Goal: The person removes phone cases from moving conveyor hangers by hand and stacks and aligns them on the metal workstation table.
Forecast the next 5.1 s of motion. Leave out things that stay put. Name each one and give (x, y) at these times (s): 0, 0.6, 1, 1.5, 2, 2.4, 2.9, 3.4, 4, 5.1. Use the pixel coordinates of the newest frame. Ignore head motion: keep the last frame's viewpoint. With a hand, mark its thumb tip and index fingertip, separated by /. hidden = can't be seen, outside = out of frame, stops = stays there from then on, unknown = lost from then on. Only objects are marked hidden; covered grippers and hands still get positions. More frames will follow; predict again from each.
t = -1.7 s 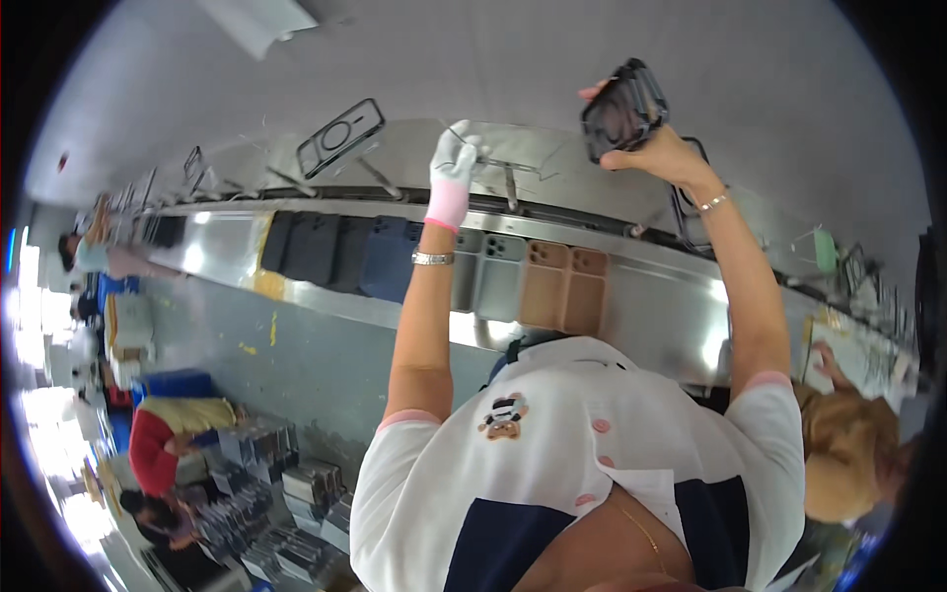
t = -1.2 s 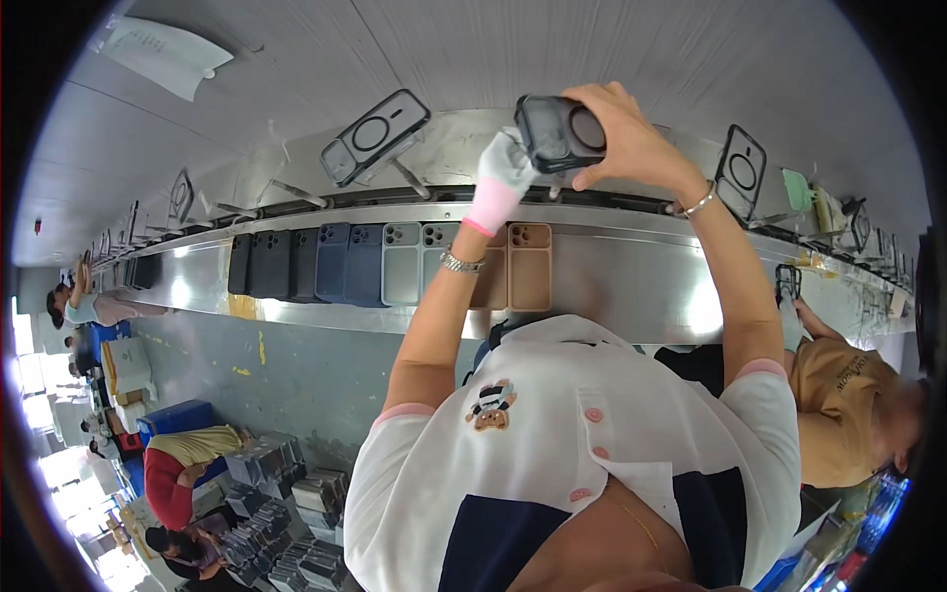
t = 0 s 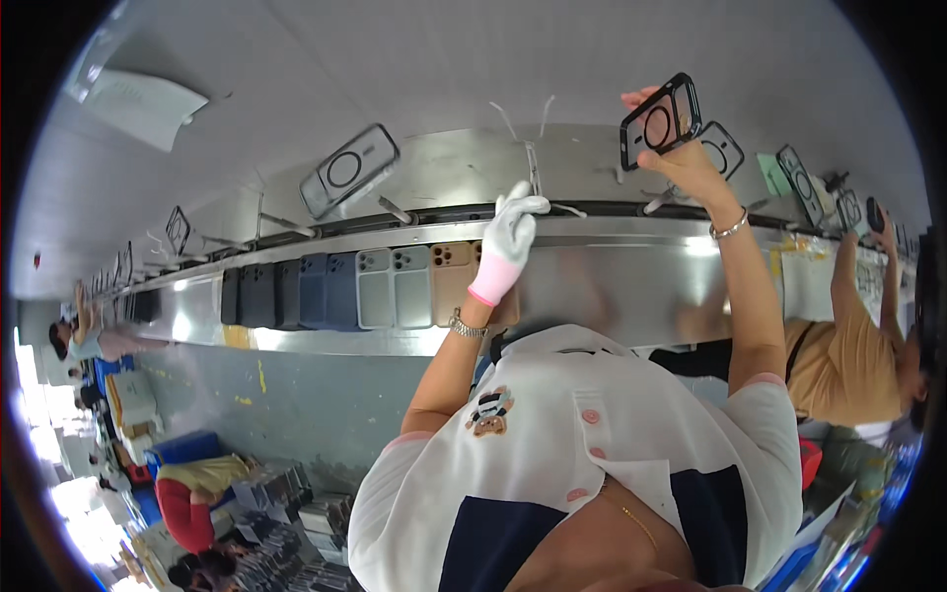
black-rimmed clear phone cases: (660, 121) (723, 165) (750, 181) hidden hidden hidden hidden hidden hidden hidden
left hand: (538, 223)/(532, 198) (663, 174)/(653, 159) (743, 224)/(731, 184) (453, 265)/(424, 246) (432, 280)/(401, 257) stops
right hand: (635, 160)/(640, 92) (711, 211)/(719, 143) (755, 207)/(755, 159) (697, 224)/(695, 210) (441, 313)/(435, 274) stops

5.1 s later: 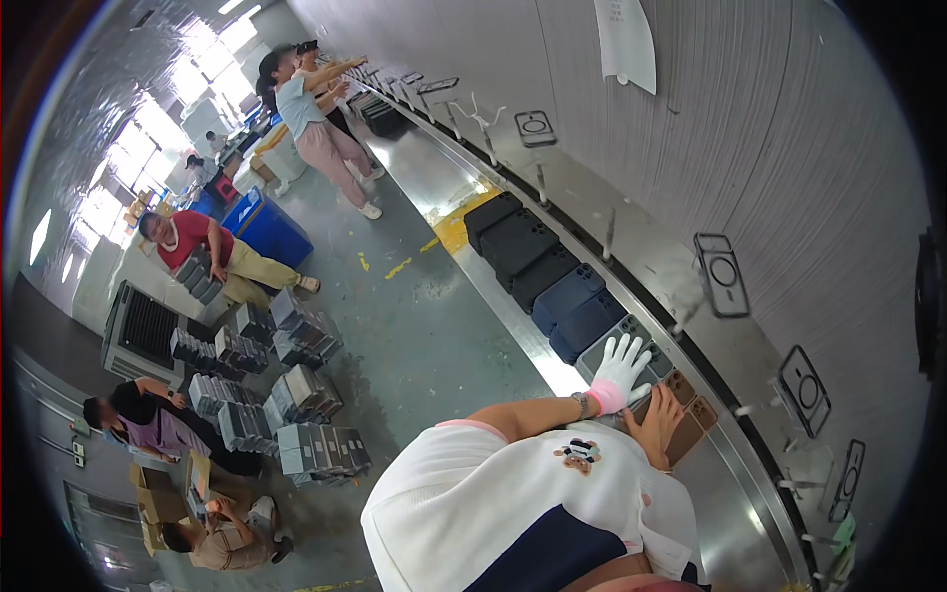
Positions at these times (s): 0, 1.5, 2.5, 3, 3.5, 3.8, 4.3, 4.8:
left hand: (647, 387)/(647, 353) (643, 385)/(644, 349) (669, 516)/(678, 495) (647, 534)/(652, 524) (605, 564)/(615, 556) (595, 554)/(605, 543) (633, 531)/(640, 518) (624, 505)/(628, 492)
right hand: (626, 413)/(656, 387) (628, 421)/(650, 395) (653, 546)/(661, 531) (645, 560)/(654, 543) (599, 579)/(610, 565) (592, 569)/(600, 555) (638, 539)/(641, 523) (655, 486)/(674, 468)

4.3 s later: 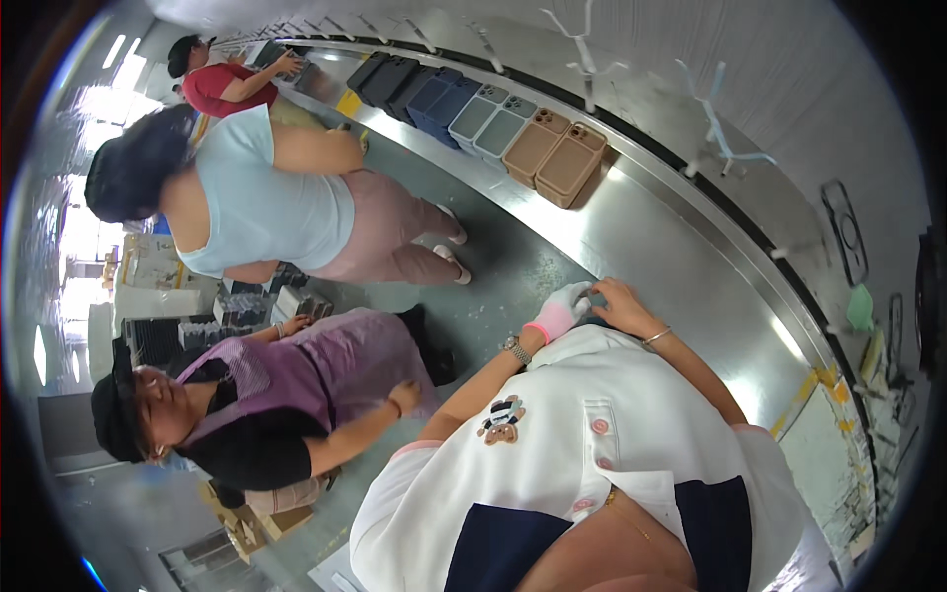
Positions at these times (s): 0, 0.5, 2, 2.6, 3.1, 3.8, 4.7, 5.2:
row of stacked coloured phone cases: (451, 111) (451, 111) (451, 111) (487, 118) (519, 135) (542, 143) (539, 135) (529, 132)
left hand: (585, 301)/(590, 287) (565, 273)/(569, 262) (462, 149)/(468, 148) (439, 125)/(450, 124) (418, 111)/(430, 108) (426, 101)/(436, 93) (434, 108)/(442, 100) (436, 100)/(442, 94)
right hand: (595, 311)/(592, 292) (602, 255)/(620, 233) (614, 225)/(630, 230) (529, 205)/(555, 222) (602, 258)/(607, 283) (695, 251)/(684, 270) (671, 240)/(650, 272) (674, 255)/(670, 278)

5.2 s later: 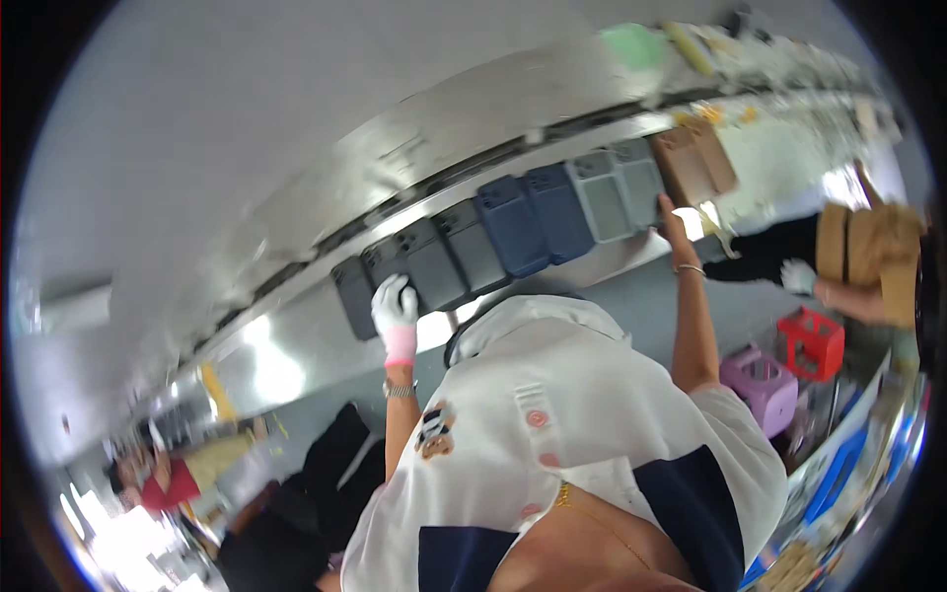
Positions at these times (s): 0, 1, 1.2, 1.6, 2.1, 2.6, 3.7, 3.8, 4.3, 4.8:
small stack of brown phone cases: (707, 157) (707, 157) (707, 157) (707, 157) (703, 159) (577, 176) (582, 161) stops
left hand: (405, 292)/(400, 282) (393, 265)/(364, 267) (394, 265)/(364, 267) (391, 267)/(363, 269) (393, 264)/(366, 265) (383, 272)/(360, 270) (394, 260)/(370, 260) (392, 260)/(368, 260) unknown
right hand: (656, 193)/(654, 203) (651, 156)/(663, 150) (668, 154)/(693, 133) (672, 167)/(691, 134) (683, 176)/(701, 139) (582, 199)/(596, 153) (590, 180)/(596, 138) stops

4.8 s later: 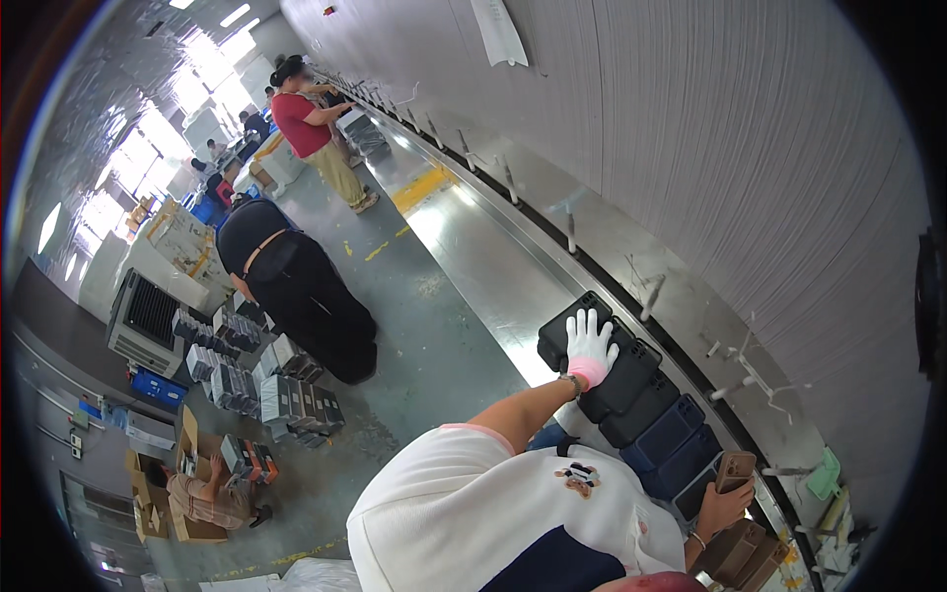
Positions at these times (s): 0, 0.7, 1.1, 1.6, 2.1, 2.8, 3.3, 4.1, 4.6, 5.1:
small stack of brown phone cases: (735, 474) (735, 475) (736, 475) (736, 474) (730, 476) (717, 466) (714, 427) (695, 445) (686, 453) (681, 454)
left hand: (614, 345)/(608, 323) (612, 345)/(606, 322) (613, 344)/(607, 323) (613, 345)/(607, 323) (612, 343)/(606, 322) (609, 342)/(603, 320) (595, 334)/(588, 316) (590, 344)/(584, 323) (610, 345)/(604, 323) (612, 342)/(606, 321)
right hand: (719, 490)/(756, 477) (718, 491)/(756, 479) (719, 491)/(755, 478) (719, 491)/(756, 478) (715, 496)/(755, 473) (693, 470)/(734, 463) (681, 442)/(727, 432) (675, 451)/(704, 431) (690, 458)/(676, 445) (689, 454)/(670, 440)

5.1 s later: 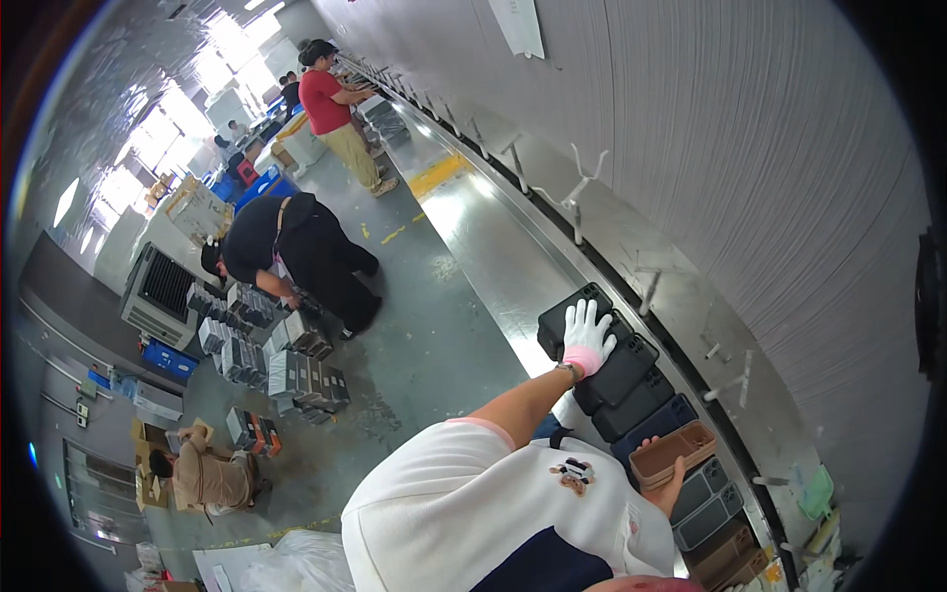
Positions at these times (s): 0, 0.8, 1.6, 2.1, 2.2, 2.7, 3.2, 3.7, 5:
small stack of brown phone cases: (672, 454) (687, 446) (688, 445) (653, 421) (647, 419) (635, 431) (636, 411) (646, 422) (628, 414)
left hand: (613, 337)/(608, 315) (628, 333)/(616, 305) (637, 343)/(622, 320) (636, 347)/(619, 321) (632, 348)/(615, 325) (624, 354)/(609, 331) (623, 351)/(612, 327) (622, 350)/(609, 324) (631, 369)/(626, 334)
right hand: (680, 456)/(663, 439) (699, 444)/(677, 430) (691, 444)/(672, 434) (654, 421)/(634, 417) (651, 419)/(632, 417) (618, 452)/(623, 421) (611, 438)/(653, 402) (618, 436)/(647, 409) (619, 417)/(619, 410)

